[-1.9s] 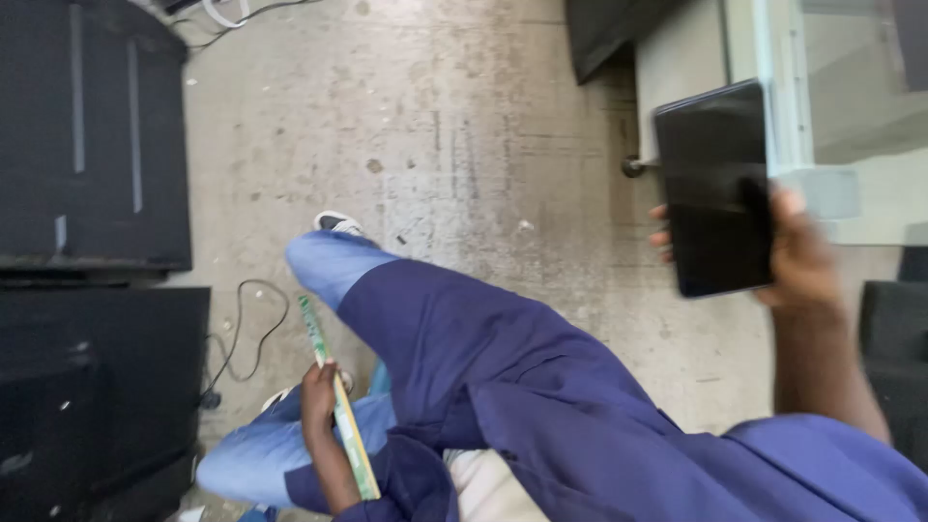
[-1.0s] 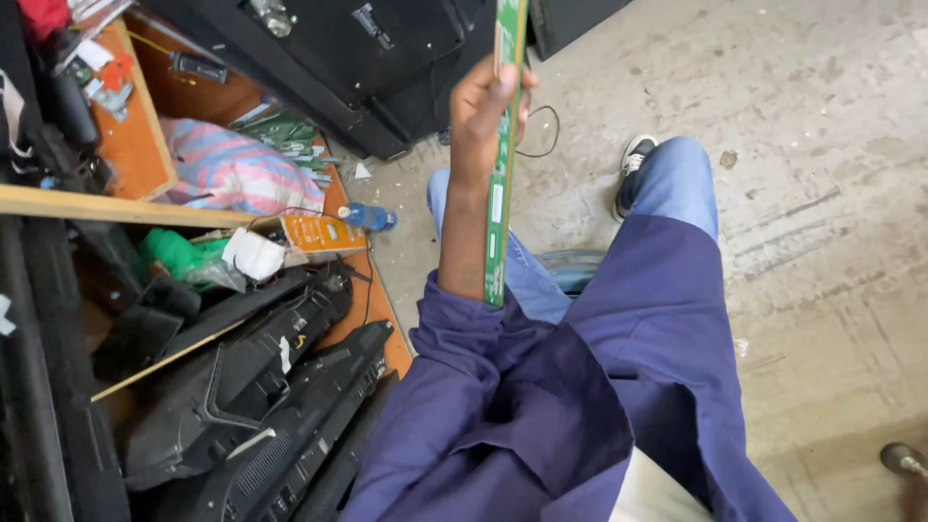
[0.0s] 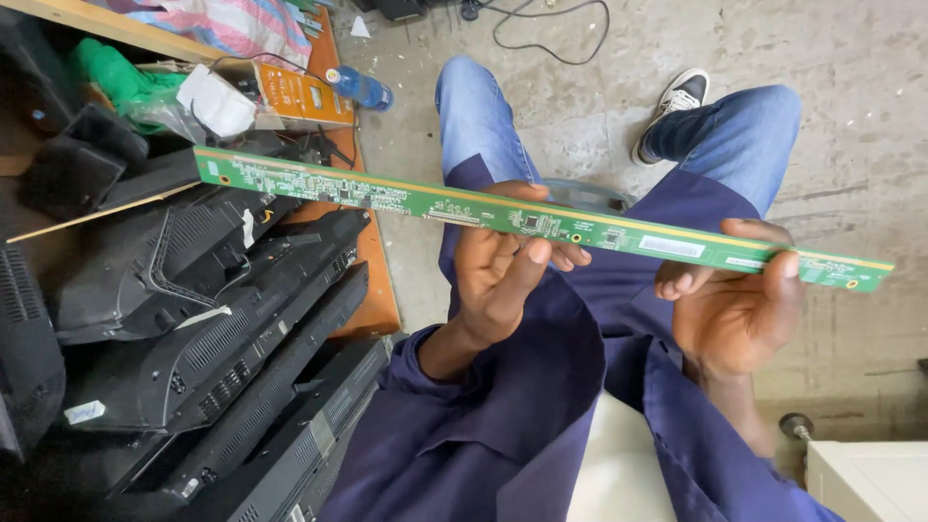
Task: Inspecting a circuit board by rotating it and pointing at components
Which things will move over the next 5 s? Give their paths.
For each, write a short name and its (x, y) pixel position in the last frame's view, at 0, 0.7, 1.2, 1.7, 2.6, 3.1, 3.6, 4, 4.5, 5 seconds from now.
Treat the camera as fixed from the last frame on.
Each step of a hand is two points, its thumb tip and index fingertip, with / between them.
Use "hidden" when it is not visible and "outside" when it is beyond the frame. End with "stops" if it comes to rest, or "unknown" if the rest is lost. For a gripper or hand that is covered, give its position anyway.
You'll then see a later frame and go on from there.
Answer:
long narrow green circuit board: (536, 223) (547, 242) (549, 248) (553, 254) (536, 221) (534, 220) (535, 226) (532, 227) stops
left hand: (547, 244)/(539, 195) (568, 258)/(571, 225) (569, 266)/(571, 238) (570, 272)/(571, 241) (532, 242)/(524, 204) (530, 243)/(522, 206) (527, 248)/(523, 211) (527, 251)/(520, 215) stops
right hand: (790, 262)/(729, 229) (798, 271)/(740, 241) (791, 277)/(747, 248) (800, 285)/(752, 264) (730, 317)/(693, 290) (735, 318)/(693, 294) (735, 321)/(692, 296) (734, 324)/(691, 298) stops

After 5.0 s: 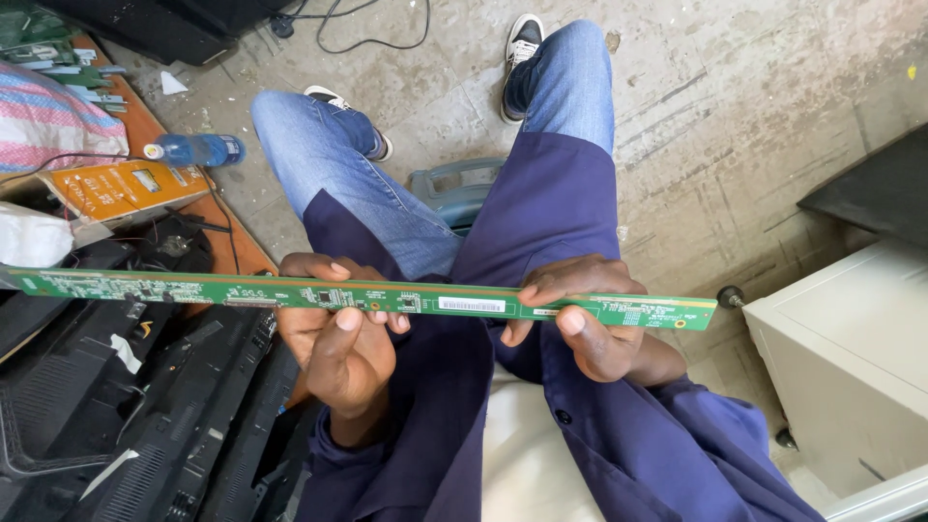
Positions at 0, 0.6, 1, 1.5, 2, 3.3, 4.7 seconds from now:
long narrow green circuit board: (335, 296) (478, 293) (573, 242) (619, 229) (633, 231) (640, 241) (645, 234)
left hand: (353, 315)/(336, 277) (503, 310)/(494, 270) (401, 317)/(397, 257) (405, 334)/(405, 276) (408, 341)/(409, 289) (413, 354)/(414, 315) (431, 350)/(422, 301)
right hand: (563, 312)/(522, 299) (535, 292)/(524, 264) (646, 200)/(614, 209) (689, 195)/(666, 194) (699, 200)/(675, 194) (699, 208)/(683, 247) (675, 218)/(684, 247)

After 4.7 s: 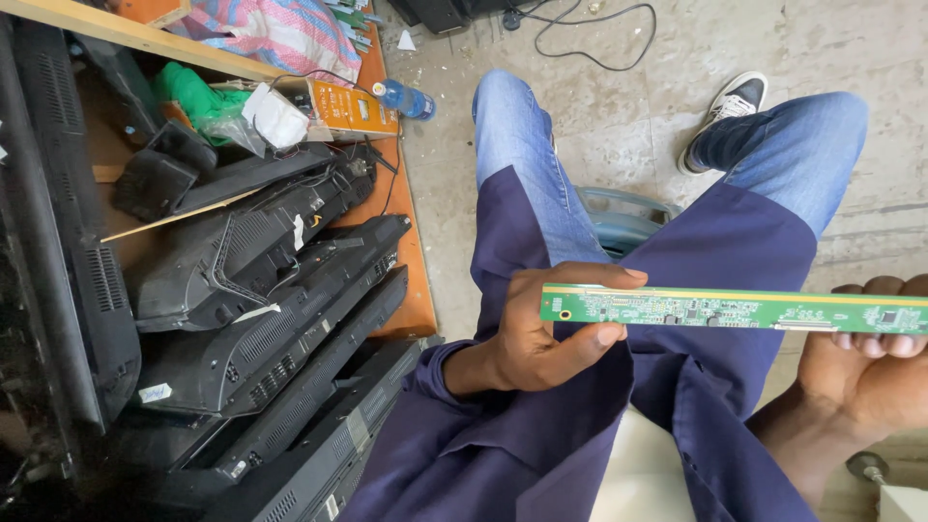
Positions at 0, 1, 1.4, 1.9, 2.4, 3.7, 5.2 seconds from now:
long narrow green circuit board: (887, 316) (887, 316) (880, 319) (883, 323) (886, 331) (861, 351) (850, 346)
left hand: (615, 324)/(626, 279) (594, 325)/(614, 275) (593, 324)/(607, 278) (591, 323)/(608, 284) (593, 324)/(607, 292) (584, 332)/(620, 306) (624, 311)/(625, 325)
right hand: (906, 322)/(905, 356) (921, 312)/(898, 301) (903, 314)/(903, 303) outside/(892, 318) outside/(894, 331) outside (884, 353)/(869, 338)

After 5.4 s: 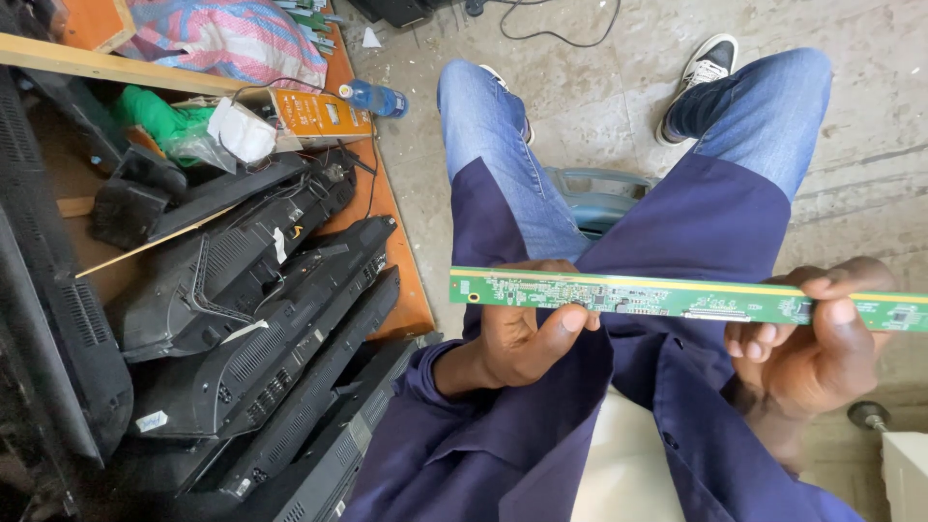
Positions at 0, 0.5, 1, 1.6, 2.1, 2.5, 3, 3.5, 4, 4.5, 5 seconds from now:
long narrow green circuit board: (800, 306) (789, 304) (767, 345) (760, 335) (713, 279) (688, 271) (701, 277) (704, 305) (695, 319) (696, 320) (788, 297)
left hand: (585, 308)/(593, 318) (585, 317)/(592, 322) (602, 331)/(604, 331) (599, 329)/(601, 326) (611, 333)/(599, 337) (609, 331)/(592, 331) (605, 311)/(597, 304) (598, 305)/(621, 285) (589, 314)/(605, 272) (590, 313)/(607, 277) (593, 305)/(615, 261)
right hand: (834, 300)/(814, 293) (817, 296)/(795, 289) (809, 363)/(789, 341) (804, 352)/(792, 333) (740, 274)/(722, 261) (708, 261)/(690, 254) (723, 273)/(701, 264) (732, 308)/(704, 289) (727, 332)/(701, 304) (723, 330)/(700, 305) (824, 294)/(796, 279)

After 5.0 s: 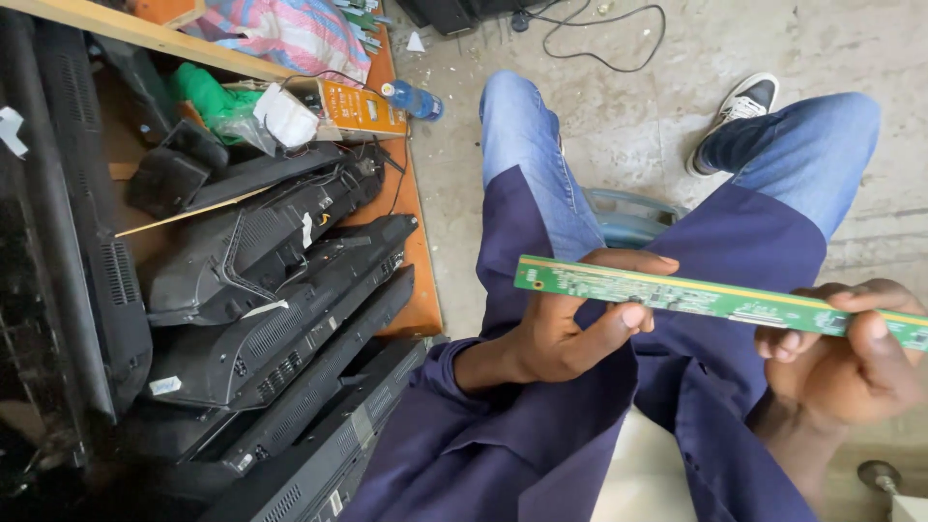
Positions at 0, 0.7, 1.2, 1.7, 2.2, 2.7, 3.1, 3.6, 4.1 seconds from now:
long narrow green circuit board: (834, 320) (881, 323) (902, 324) (908, 320) outside (927, 304) (879, 344) (856, 327) (847, 306)
left hand: (635, 308)/(662, 267) (626, 299)/(650, 265) (618, 295)/(643, 247) (600, 295)/(639, 245) (590, 266)/(613, 283) (586, 261)/(605, 276) (600, 244)/(584, 245) (592, 242)/(575, 240) (597, 235)/(592, 199)
right hand: (866, 324)/(838, 308) outside/(890, 313) outside/(913, 314) outside/(913, 309) outside/(903, 293) outside/(896, 286) outside/(883, 341) (908, 351)/(861, 320) (844, 313)/(809, 276)

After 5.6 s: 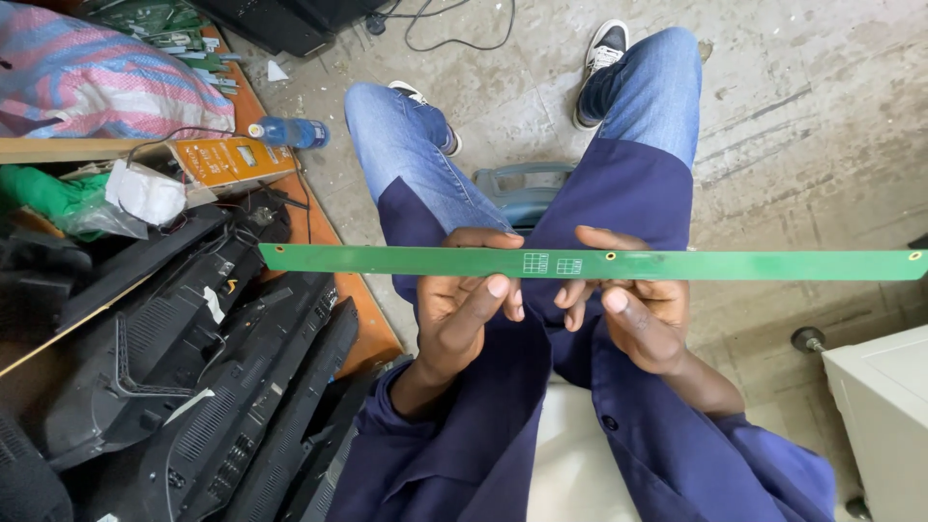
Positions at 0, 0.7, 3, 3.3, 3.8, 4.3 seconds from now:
long narrow green circuit board: (589, 264) (557, 260) (564, 232) (542, 240) (504, 240) (453, 241)
left hand: (503, 280)/(516, 238) (470, 273)/(477, 235) (425, 214)/(433, 272) (451, 258)/(451, 224) (411, 250)/(414, 217) (440, 245)/(459, 223)
right hand: (613, 297)/(587, 232) (636, 290)/(606, 234) (677, 242)/(640, 220) (716, 248)/(676, 207) (803, 266)/(748, 215) (688, 311)/(670, 293)

